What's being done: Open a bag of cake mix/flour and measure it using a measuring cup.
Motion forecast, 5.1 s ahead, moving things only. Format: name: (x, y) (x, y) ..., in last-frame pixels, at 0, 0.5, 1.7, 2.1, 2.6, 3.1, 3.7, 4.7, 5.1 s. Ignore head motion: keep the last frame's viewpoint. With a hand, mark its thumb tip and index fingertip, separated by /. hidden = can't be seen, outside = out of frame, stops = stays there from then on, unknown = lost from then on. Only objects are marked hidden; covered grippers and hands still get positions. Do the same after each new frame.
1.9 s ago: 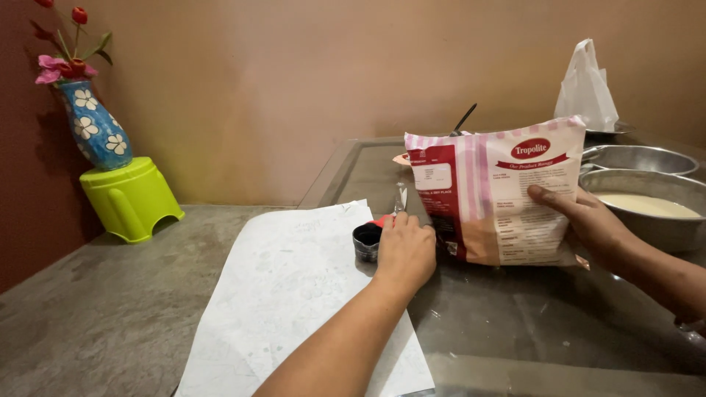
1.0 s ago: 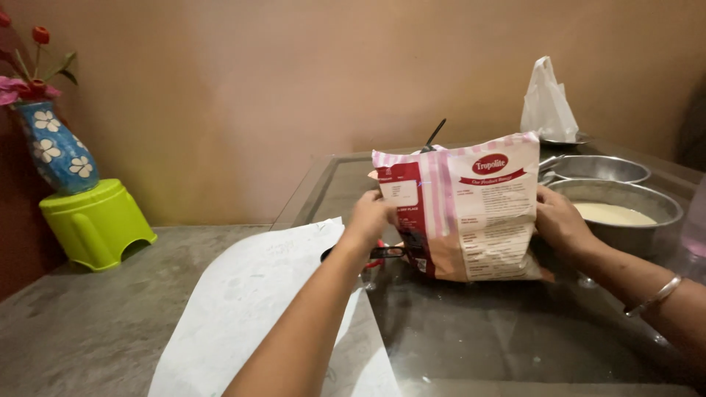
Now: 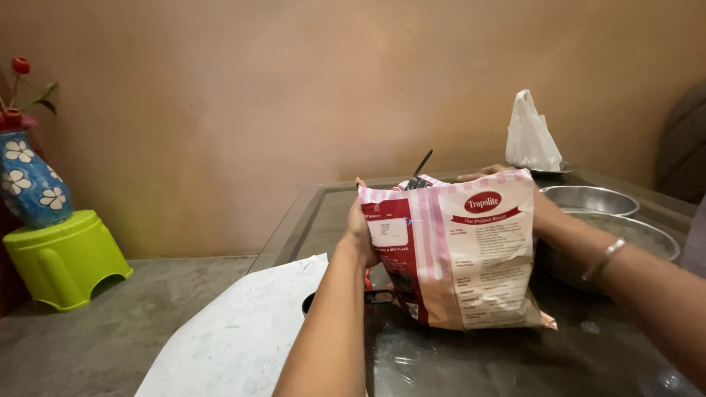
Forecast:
pink and white Tropolite cake mix bag: (455, 251) (473, 257) (473, 257) (473, 257) (473, 257) (473, 257) (473, 257) (473, 257) (465, 268)
large black flour-dusted measuring cup: (417, 183) (417, 183) (428, 189) (416, 184) (420, 185) (419, 158) (469, 163) (492, 164) (490, 155)
left hand: (359, 182)/(405, 194) (395, 183)/(402, 191) (431, 203)/(420, 173) (432, 208)/(421, 185) (432, 201)/(434, 189) (421, 170)/(415, 160) (464, 182)/(454, 175) (463, 200)/(463, 161) (447, 194)/(432, 194)
right hand: (476, 207)/(465, 182) (450, 197)/(439, 179) (438, 202)/(421, 184) (420, 203)/(413, 180) (432, 191)/(428, 188) (446, 158)/(444, 154) (504, 117)/(498, 114) (545, 112)/(540, 113) (554, 106)/(547, 103)

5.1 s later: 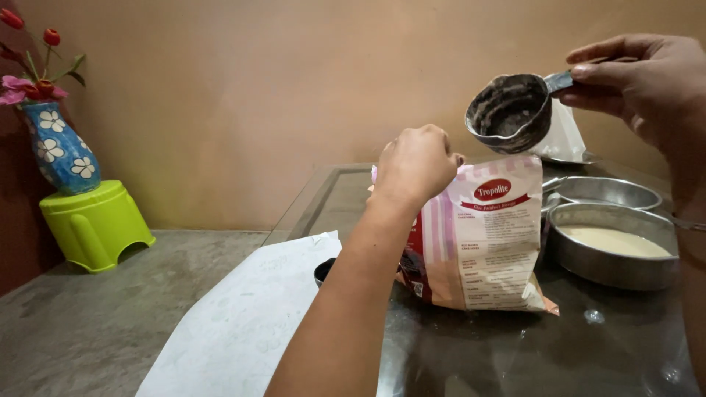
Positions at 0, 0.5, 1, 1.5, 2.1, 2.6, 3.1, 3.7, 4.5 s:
pink and white Tropolite cake mix bag: (474, 237) (472, 236) (464, 233) (462, 235) (466, 234) (466, 238) (467, 238) (482, 239) (503, 242)
large black flour-dusted measuring cup: (510, 112) (508, 115) (491, 110) (453, 139) (455, 140) (461, 166) (495, 161) (502, 163) hidden
left hand: (460, 159)/(444, 160) (450, 176)/(432, 183) (462, 180)/(450, 183) (445, 127)/(412, 172) (414, 163)/(406, 175) (426, 175)/(412, 185) (455, 165)/(450, 174) (461, 232)/(405, 144) (461, 251)/(427, 159)
right hand: (583, 65)/(575, 64) (577, 64)/(573, 62) (563, 60)/(561, 57) (520, 99)/(513, 96) (515, 104)/(511, 85) (501, 149)/(492, 133) (496, 150)/(493, 134) (482, 177)/(485, 182) (475, 194)/(482, 199)

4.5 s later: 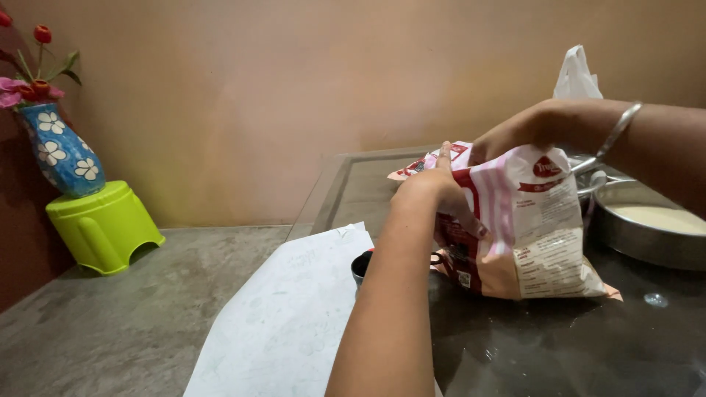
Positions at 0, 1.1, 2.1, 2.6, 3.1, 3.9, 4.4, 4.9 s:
left hand: (477, 237)/(436, 142) (485, 259)/(454, 274) (471, 147)/(408, 161) (478, 178)/(415, 176) (519, 184)/(444, 174) (556, 211)/(446, 195) (530, 197)/(436, 189) (541, 194)/(450, 181)
right hand: (487, 178)/(494, 183) (501, 154)/(506, 165) (521, 161)/(513, 160) (530, 161)/(515, 163) (506, 170)/(492, 172) (506, 153)/(503, 158) (522, 131)/(513, 145) (506, 134)/(494, 147)

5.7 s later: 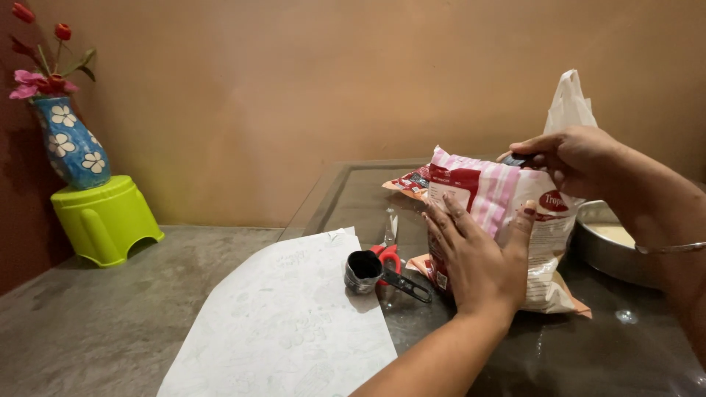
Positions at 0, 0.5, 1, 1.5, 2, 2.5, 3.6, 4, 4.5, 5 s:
pink and white Tropolite cake mix bag: (505, 236) (505, 237) (500, 236) (525, 235) (535, 231) (547, 243) stops
large black flour-dusted measuring cup: (512, 163) (513, 164) (514, 165) (523, 158) (521, 133) (545, 97) (557, 82) (558, 89) (543, 103) (527, 114)
left hand: (531, 211)/(442, 196) (541, 213)/(448, 191) (582, 223)/(495, 167) (532, 200)/(464, 155) (534, 195)/(469, 149) (563, 110)/(453, 87) (598, 107)/(561, 93) (593, 111)/(544, 105) (582, 125)/(563, 112) (558, 145)/(523, 136)
right hand: (520, 144)/(509, 161) (503, 154)/(490, 167) (540, 137)/(534, 148) (606, 105)/(589, 119) (626, 86)/(602, 92) (669, 47)/(649, 58) (695, 5)/(662, 34) (696, 31)/(680, 49) (613, 82)/(616, 80) (591, 84)/(590, 86)

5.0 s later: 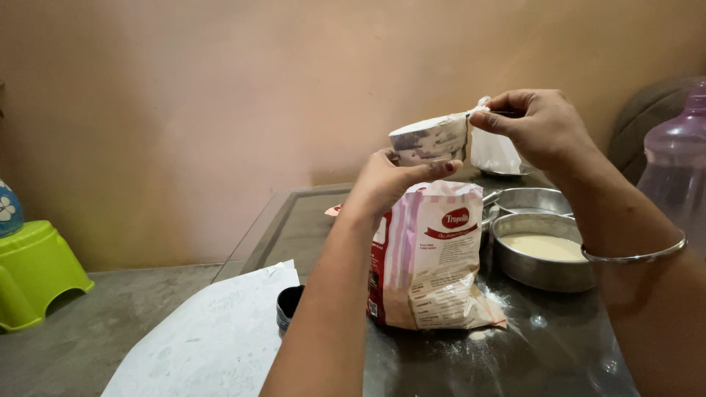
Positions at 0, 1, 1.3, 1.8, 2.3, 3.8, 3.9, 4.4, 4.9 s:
pink and white Tropolite cake mix bag: (428, 258) (428, 258) (428, 258) (428, 258) (428, 258) (425, 259) (424, 260) (423, 257) (365, 252)
large black flour-dusted measuring cup: (430, 142) (499, 113) (514, 115) (506, 141) (476, 175) (476, 173) (477, 170) (486, 170) (480, 174)
red-handled scissors: (322, 280) (322, 280) (322, 280) (322, 280) (322, 280) (322, 280) (322, 280) (295, 282) (274, 284)
small black measuring cup: (290, 307) (290, 307) (290, 307) (290, 307) (290, 307) (290, 307) (290, 307) (288, 313) (272, 317)
left hand: (452, 171)/(431, 161) (438, 86)/(437, 107) (452, 94)/(451, 118) (439, 105)/(444, 130) (445, 134)/(411, 158) (413, 175)/(385, 176) (406, 179)/(388, 189) (368, 183)/(366, 194) (303, 182)/(306, 196)
right hand: (476, 117)/(479, 117) (546, 83)/(557, 83) (552, 88)/(571, 87) (536, 120)/(555, 117) (495, 161)/(506, 161) (510, 155)/(515, 156) (510, 156)/(514, 156) (524, 153)/(526, 155) (516, 156)/(520, 157)

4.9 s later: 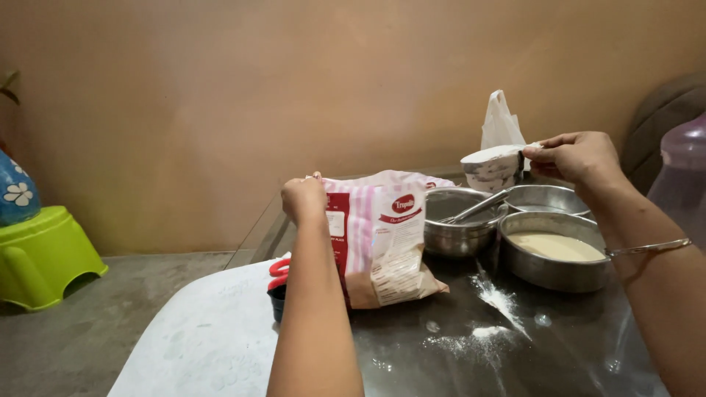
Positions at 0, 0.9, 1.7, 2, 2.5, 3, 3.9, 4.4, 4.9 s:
large black flour-dusted measuring cup: (492, 168) (495, 171) (489, 178) (481, 172) (482, 166) (471, 174) (463, 173) (460, 181) (456, 176)
red-handled scissors: (282, 270) (303, 264) stops
small black measuring cup: (279, 302) (299, 295) stops
left hand: (313, 172)/(316, 186) (370, 150)/(344, 138) (471, 216)/(448, 217) (470, 218)/(445, 215) (470, 218)/(443, 214) (472, 220)/(427, 203) (475, 218)/(414, 197) (476, 218)/(416, 196) (475, 213)/(418, 190)
right hand: (530, 149)/(534, 151) (531, 155)/(535, 155) (521, 161)/(524, 161) (506, 164)/(513, 157) (502, 171)/(506, 155) (497, 178)/(492, 166) (495, 185)/(483, 179) (493, 193)/(482, 191) (488, 189)/(479, 186)

